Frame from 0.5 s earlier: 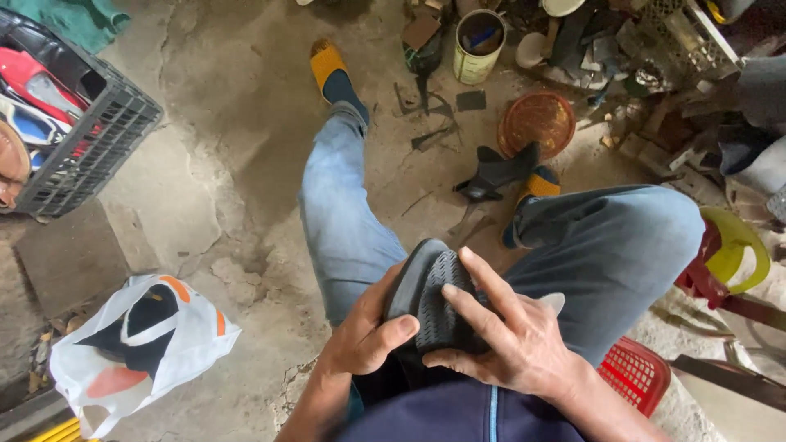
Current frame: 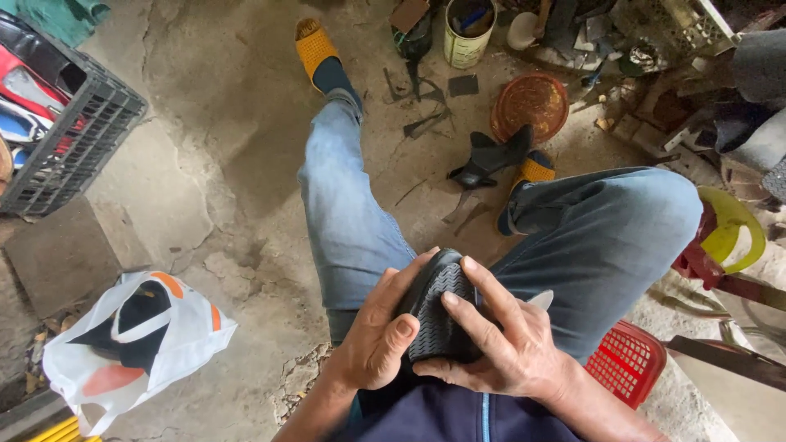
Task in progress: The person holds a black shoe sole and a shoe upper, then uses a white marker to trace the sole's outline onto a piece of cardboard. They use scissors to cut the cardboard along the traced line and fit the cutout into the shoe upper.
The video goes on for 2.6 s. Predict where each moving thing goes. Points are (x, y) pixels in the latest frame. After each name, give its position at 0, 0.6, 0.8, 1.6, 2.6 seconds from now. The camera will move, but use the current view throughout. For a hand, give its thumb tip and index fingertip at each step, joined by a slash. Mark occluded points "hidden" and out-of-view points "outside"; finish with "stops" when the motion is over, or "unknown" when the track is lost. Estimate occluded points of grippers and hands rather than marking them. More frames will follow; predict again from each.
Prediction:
black shoe with treaded sole: (437, 309) (440, 313) (439, 312) (442, 317) (443, 264)
left hand: (409, 321)/(429, 255) (409, 332)/(420, 271) (409, 332)/(416, 274) (414, 341)/(425, 280) (416, 231)/(436, 201)
right hand: (417, 368)/(453, 295) (415, 366)/(457, 304) (413, 364)/(459, 303) (416, 367)/(456, 324) (433, 304)/(455, 209)

